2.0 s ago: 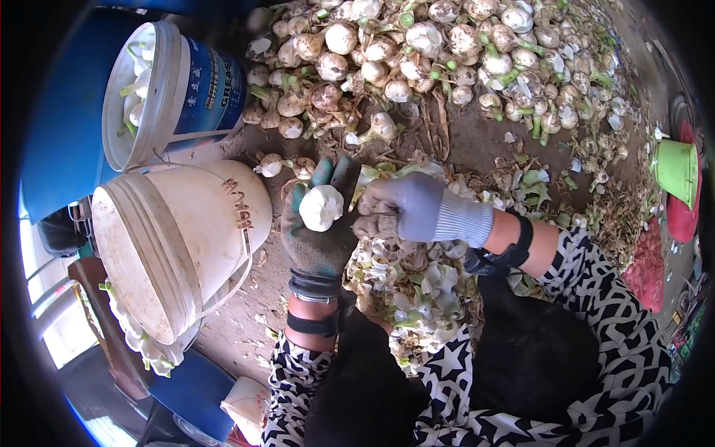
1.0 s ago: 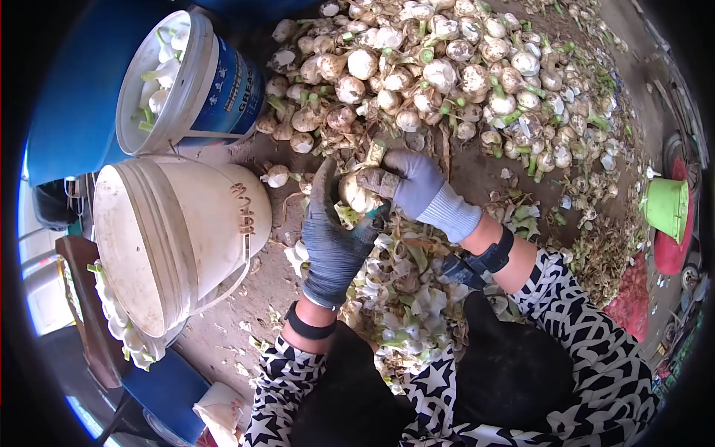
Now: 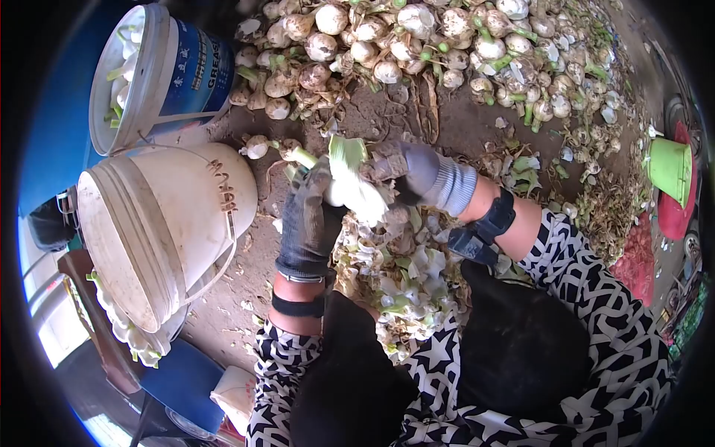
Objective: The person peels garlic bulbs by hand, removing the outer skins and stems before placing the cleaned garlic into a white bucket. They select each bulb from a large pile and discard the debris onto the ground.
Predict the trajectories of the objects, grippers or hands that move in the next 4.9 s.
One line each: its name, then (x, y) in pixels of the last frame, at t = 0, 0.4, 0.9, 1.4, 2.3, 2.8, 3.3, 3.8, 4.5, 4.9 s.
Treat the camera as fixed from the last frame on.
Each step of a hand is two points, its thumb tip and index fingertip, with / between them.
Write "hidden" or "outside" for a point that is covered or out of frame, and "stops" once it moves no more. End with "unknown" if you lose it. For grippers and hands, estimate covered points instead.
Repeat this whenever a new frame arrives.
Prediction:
garlic bulb with green stem: (333, 186) (304, 186) (303, 193) (279, 194) hidden hidden hidden hidden hidden hidden
garlic bulb with brown skin: (314, 77) (314, 77) (314, 77) (314, 77) (299, 104) (289, 154) (274, 153) (291, 167) (292, 169) (307, 171)
left hand: (332, 170)/(329, 150) (266, 171)/(294, 154) (268, 180)/(301, 163) (232, 182)/(269, 152) (287, 169)/(224, 133) (326, 173)/(272, 127) (275, 170)/(265, 131) (318, 164)/(282, 140) (260, 176)/(304, 139) (275, 178)/(301, 140)
right hand: (370, 159)/(357, 165) (404, 230)/(404, 206) (336, 181)/(344, 188) (349, 193)/(360, 186) (313, 95)/(303, 80) (291, 138)/(289, 122) (311, 143)/(324, 124) (323, 150)/(313, 141) (352, 133)/(339, 127) (342, 139)/(333, 132)

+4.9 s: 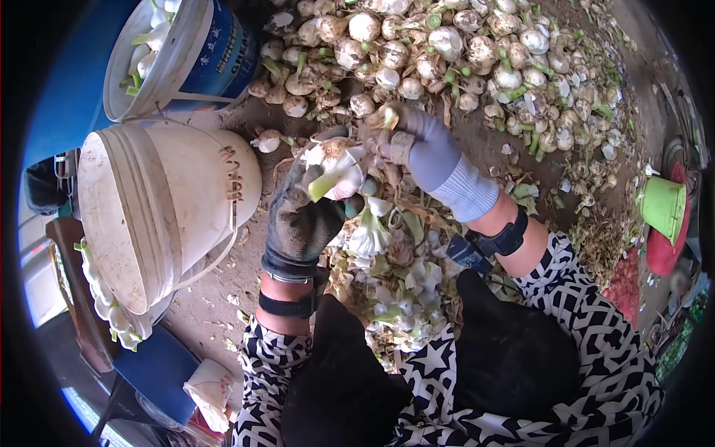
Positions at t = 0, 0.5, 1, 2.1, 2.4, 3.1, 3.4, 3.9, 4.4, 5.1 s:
garlic bulb with brown skin: (336, 169) (346, 198) (375, 231) hidden hidden hidden hidden hidden hidden hidden
small garlic bulb: (362, 105) (362, 105) (362, 105) (344, 155) (339, 171) (357, 173) (346, 174) (349, 171) (353, 167) (297, 161)
left hand: (302, 171)/(330, 138) (338, 192)/(342, 163) (335, 197)/(356, 154) (200, 196)/(186, 169) (324, 175)/(325, 159) (376, 188)/(341, 145) (362, 195)/(340, 147) (334, 172)/(337, 131) (299, 146)/(328, 125) (273, 140)/(295, 128)
right hand: (372, 144)/(364, 136) (403, 211)/(390, 182) (399, 168)/(397, 162) (361, 119)/(352, 94) (339, 185)/(322, 127) (368, 155)/(368, 154) (386, 160)/(399, 161) (378, 159)/(372, 145) (378, 158)/(349, 159) (428, 265)/(415, 257)

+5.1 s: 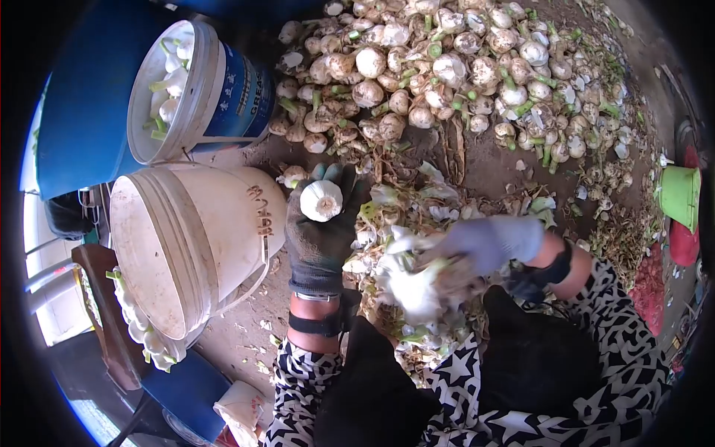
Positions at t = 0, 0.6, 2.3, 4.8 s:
dirt-speckled garlic bulb: (391, 126) (363, 119) (320, 222) hidden
large garlic bulb: (421, 116) (421, 116) (421, 116) (370, 219)
left hand: (297, 184)/(316, 171) (357, 184)/(348, 166) (296, 194)/(324, 175) (369, 195)/(368, 175)
right hand: (443, 290)/(433, 281) (394, 143)/(380, 107) (433, 282)/(418, 286) (402, 222)/(398, 222)

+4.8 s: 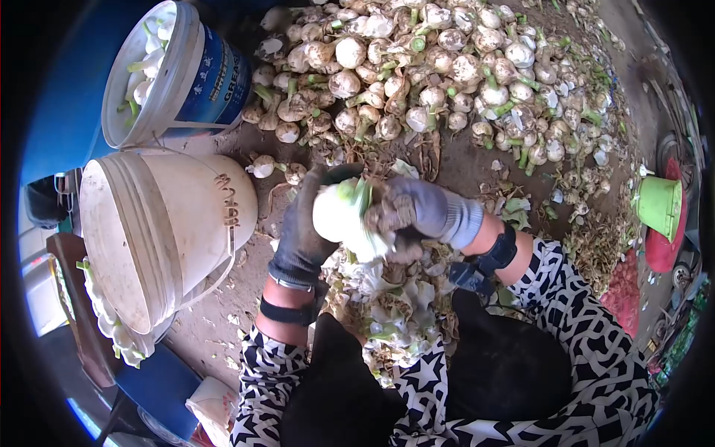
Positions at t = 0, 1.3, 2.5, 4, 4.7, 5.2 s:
large garlic bulb: (338, 212) (255, 215) hidden hidden hidden hidden
garlic bulb with long stem: hidden hidden (405, 193) (342, 212) (300, 202) (109, 101)
left hand: (338, 186)/(339, 166) (226, 187)/(249, 155) (69, 259)/(56, 247) (342, 214)/(343, 193) (270, 181)/(304, 156) (97, 162)/(132, 108)
right hand: (371, 216)/(367, 216) (374, 332)/(366, 332) (417, 215)/(410, 193) (367, 196)/(358, 199) (342, 200)/(345, 181) (360, 272)/(350, 259)

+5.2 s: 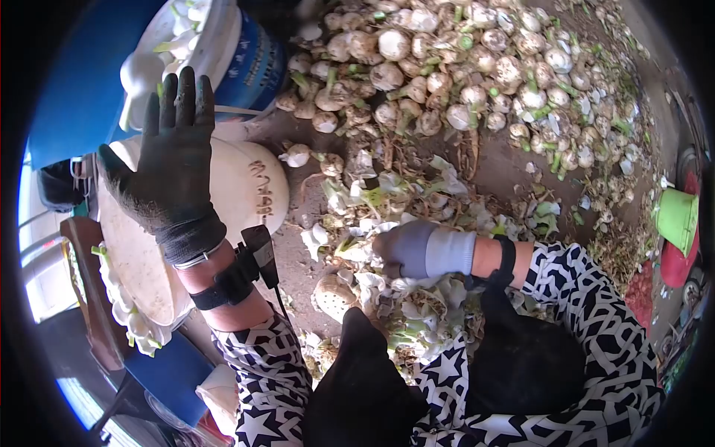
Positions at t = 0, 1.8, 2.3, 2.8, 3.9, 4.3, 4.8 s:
small garlic bulb with green stem: hidden (358, 188) (334, 179) (357, 189) (357, 215) (350, 219) (358, 224)
left hand: (122, 142)/(166, 84) (350, 188)/(359, 168) (302, 158)/(330, 132) (357, 188)/(349, 153) (357, 187)/(370, 151) (316, 192)/(346, 143) (363, 211)/(376, 154)
right hand: (398, 268)/(388, 255) (394, 184)/(370, 190) (397, 232)/(402, 206) (395, 207)/(396, 175) (378, 215)/(389, 225) (402, 223)/(385, 226) (378, 221)/(378, 240)

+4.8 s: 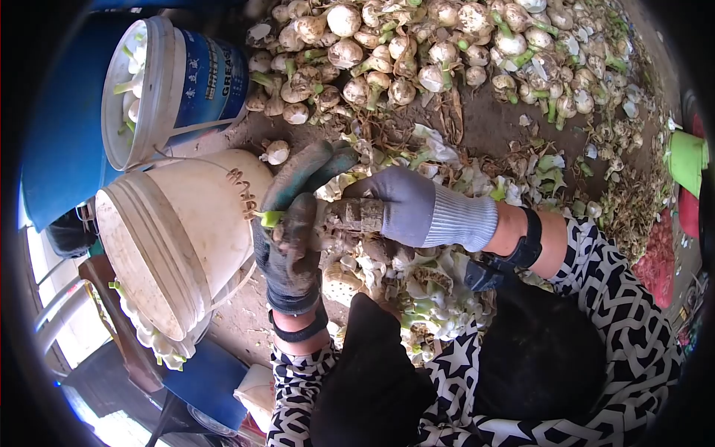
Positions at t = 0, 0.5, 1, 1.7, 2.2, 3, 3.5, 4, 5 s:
small garlic bulb with green stem: (309, 223) (285, 223) (305, 238) (96, 111) hidden hidden hidden hidden hidden
dirt-speckled garlic bulb: (402, 92) (402, 92) (402, 92) (402, 92) (402, 92) (402, 92) (414, 95) (399, 141) (351, 210)
left hand: (298, 213)/(314, 146) (251, 199)/(270, 139) (276, 217)/(304, 145) (89, 169)/(133, 101) (434, 212)/(431, 196) (415, 195)/(410, 200) (434, 150)/(367, 69) (420, 175)/(370, 126) (309, 199)/(348, 174)
right hand: (332, 215)/(344, 233) (376, 244)/(366, 253) (340, 232)/(327, 228) (388, 278)/(386, 257) (425, 192)/(393, 168) (447, 165)/(441, 70) (452, 64)/(433, 58) (425, 124)/(413, 94) (503, 175)/(462, 176)

